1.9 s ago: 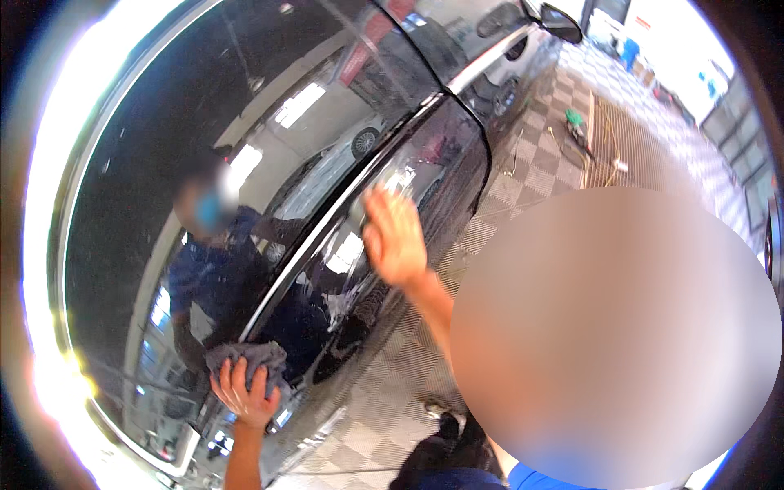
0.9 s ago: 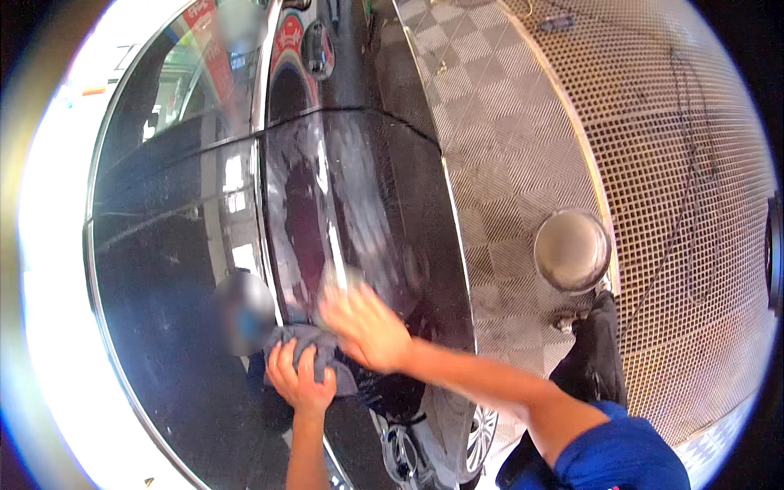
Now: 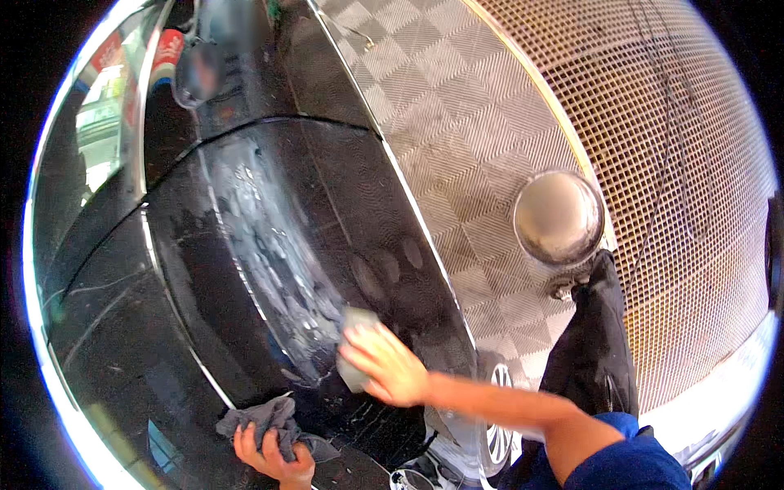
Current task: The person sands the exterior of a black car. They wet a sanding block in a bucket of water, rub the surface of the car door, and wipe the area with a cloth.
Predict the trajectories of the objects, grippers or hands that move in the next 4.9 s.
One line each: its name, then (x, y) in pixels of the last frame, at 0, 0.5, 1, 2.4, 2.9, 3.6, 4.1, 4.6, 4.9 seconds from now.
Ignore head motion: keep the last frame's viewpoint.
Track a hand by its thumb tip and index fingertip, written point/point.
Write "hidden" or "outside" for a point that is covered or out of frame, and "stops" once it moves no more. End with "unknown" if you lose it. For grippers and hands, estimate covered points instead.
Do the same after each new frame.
dark gray cloth: (267, 425) (259, 426) (264, 420) (553, 207) (550, 242) (200, 299) (204, 297) (205, 307) (200, 292)
gray-green sanding block: (358, 348) (304, 331) (259, 284) hidden hidden (268, 165) (231, 171) (344, 258) (351, 174)
left hand: (285, 442)/(268, 430) (276, 445)/(259, 432) (282, 439)/(266, 426) (553, 212)/(549, 209) (547, 250)/(540, 243) (206, 337)/(176, 311) (209, 339)/(181, 315) (205, 349)/(180, 331) (203, 341)/(174, 318)
right hand: (365, 383)/(344, 347) (323, 357)/(295, 317) (269, 318)/(250, 267) (562, 200)/(559, 191) (563, 222)/(552, 221) (249, 198)/(259, 144) (225, 204)/(228, 153) (336, 281)/(340, 236) (349, 184)/(361, 162)

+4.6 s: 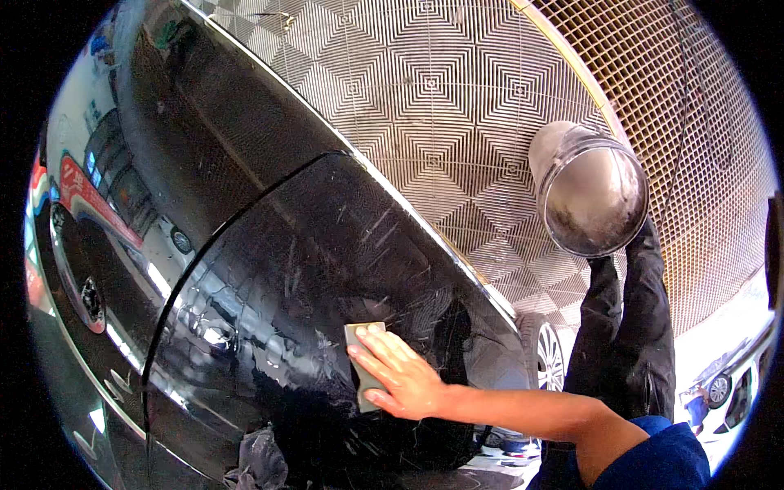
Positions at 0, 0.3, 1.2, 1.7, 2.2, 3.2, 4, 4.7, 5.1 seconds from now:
dark gray cloth: (261, 462) (250, 458) (256, 465) (272, 477) (265, 471) (265, 466) (280, 465) (257, 466) outside
gray-green sanding block: (368, 365) (333, 246) (300, 261) (338, 411) (327, 205) (322, 200) (317, 438) (357, 478) (264, 445)
left hand: outside outside outside outside outside outside (288, 489)/(262, 482) (274, 488)/(255, 486) outside
right hand: (369, 390)/(352, 345) (335, 263)/(339, 220) (302, 299)/(300, 239) (355, 433)/(328, 399) (326, 216)/(325, 185) (319, 208)/(331, 175) (340, 451)/(302, 430) (367, 487)/(331, 471) (284, 458)/(242, 442)

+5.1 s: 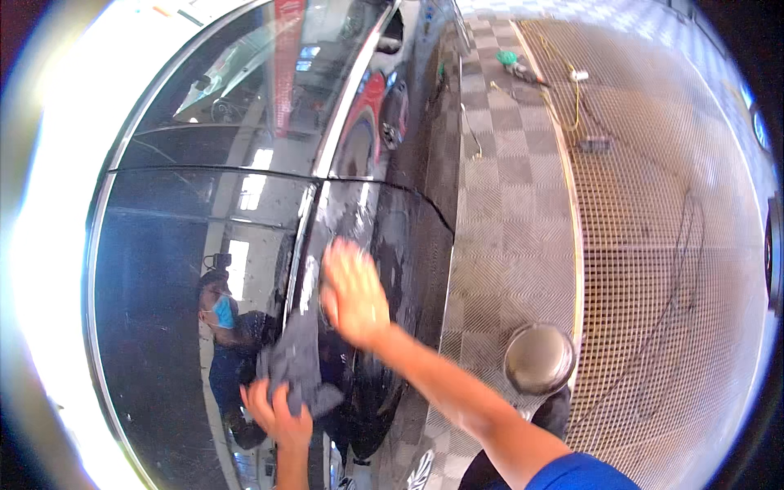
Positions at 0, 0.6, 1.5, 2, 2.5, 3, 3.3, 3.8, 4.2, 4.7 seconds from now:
dark gray cloth: (295, 367) (309, 404) (309, 406) (311, 411) (305, 416) (314, 403) (306, 400) (464, 390) (530, 359) (557, 351)
gray-green sanding block: (339, 269) (358, 214) (342, 289) (374, 217) (329, 312) (349, 257) (359, 365) (459, 371) (525, 338) (548, 343)
left hand: (293, 399)/(282, 389) (323, 433)/(301, 426) (319, 430)/(297, 421) (321, 436)/(301, 429) (317, 441)/(295, 433) (322, 424)/(303, 417) (319, 421)/(296, 414) (479, 392)/(471, 397) (537, 356)/(534, 356) (546, 355)/(544, 340)
right hand: (324, 292)/(332, 252) (351, 213)/(363, 174) (329, 303)/(330, 259) (368, 221)/(365, 183) (340, 326)/(307, 295) (343, 261)/(333, 222) (366, 380)/(346, 353) (454, 343)/(447, 361) (513, 324)/(519, 335) (535, 341)/(543, 342)

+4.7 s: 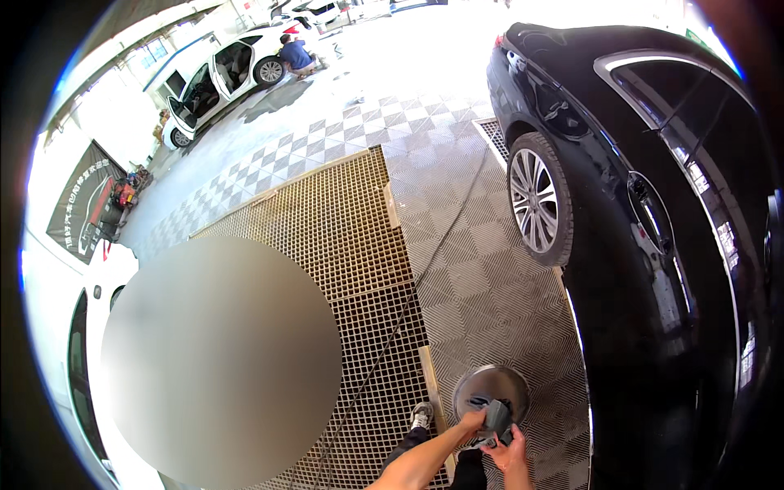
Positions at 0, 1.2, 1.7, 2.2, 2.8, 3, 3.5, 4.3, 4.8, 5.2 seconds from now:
dark gray cloth: (481, 410) (478, 423) (651, 378) (743, 281) (714, 228) (726, 229) (716, 217) (719, 212) (721, 217) (732, 218)
gray-green sanding block: (499, 420) (443, 448) (536, 381) (680, 325) (627, 238) (670, 302) (641, 220) (649, 286) (622, 269) (633, 317)
left hand: (495, 407)/(496, 415) (439, 445)/(447, 446) (545, 385)/(541, 366) (704, 344)/(685, 312) (643, 234)/(625, 220) (683, 317)/(676, 293) (656, 232)/(644, 206) (665, 294)/(650, 274) (631, 268)/(615, 259) (645, 320)/(631, 308)
right hand: (520, 426)/(508, 423) (489, 427)/(489, 425) (668, 406)/(669, 390) (736, 318)/(743, 298) (719, 247)/(718, 230) (729, 254)/(730, 238) (719, 241)/(722, 226) (722, 235)/(725, 220) (725, 223)/(729, 207) (736, 225)/(740, 210)

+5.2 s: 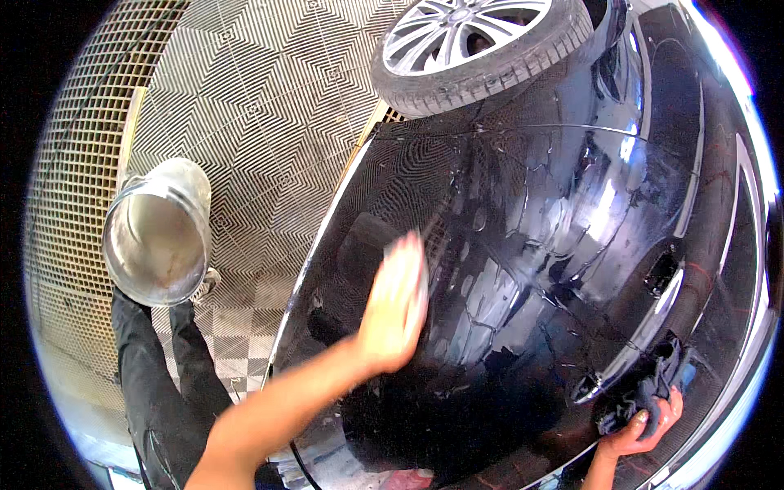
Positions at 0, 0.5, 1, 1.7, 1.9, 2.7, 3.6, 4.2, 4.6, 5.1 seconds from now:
dark gray cloth: (644, 388) (642, 384) (646, 378) (649, 393) (654, 384) (655, 397) (489, 476) (505, 471) (504, 467) (502, 460)
gray-green sanding block: (409, 267) (372, 319) (491, 264) (578, 391) (631, 322) (632, 315) (515, 438) (575, 407) (542, 408) (610, 346)
left hand: (423, 297)/(418, 250) (383, 343)/(375, 303) (513, 308)/(518, 249) (555, 432)/(591, 397) (609, 366)/(646, 325) (610, 340)/(650, 306) (496, 450)/(539, 429) (550, 419)/(593, 403) (519, 422)/(563, 405) (603, 362)/(635, 330)
right hand: (644, 413)/(654, 400) (646, 405)/(659, 393) (647, 392)/(658, 383) (653, 407)/(659, 395) (653, 397)/(660, 388) (645, 408)/(653, 401) outside/(478, 489) (472, 485)/(495, 484) (476, 480)/(495, 477) (472, 476)/(491, 472)

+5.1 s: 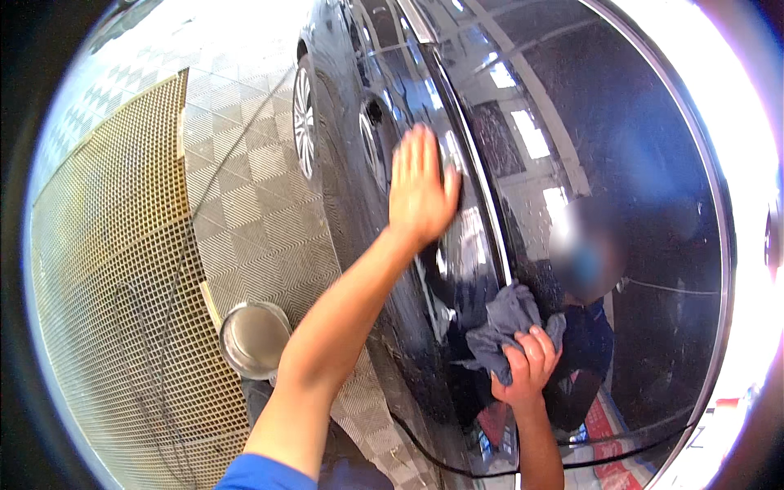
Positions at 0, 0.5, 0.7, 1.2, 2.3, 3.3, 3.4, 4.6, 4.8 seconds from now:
dark gray cloth: (512, 328) (516, 335) (515, 334) (520, 337) (523, 336) (521, 344) (523, 344) (296, 356) (244, 340)
gray-green sanding block: (424, 159) (432, 226) (426, 201) (430, 239) (470, 264) (455, 277) (456, 246) (243, 334) hidden
left hand: (452, 170)/(428, 134) (456, 242)/(434, 201) (450, 213)/(430, 172) (454, 259)/(437, 220) (495, 291)/(485, 245) (481, 287)/(464, 233) (489, 279)/(472, 220) (237, 358)/(240, 354) (161, 355)/(164, 359)
right hand: (493, 364)/(507, 347) (498, 369)/(513, 352) (499, 368)/(514, 351) (500, 372)/(512, 356) (502, 372)/(516, 354) (501, 378)/(517, 361) (503, 377)/(520, 359) (299, 347)/(314, 344) (254, 342)/(264, 340)

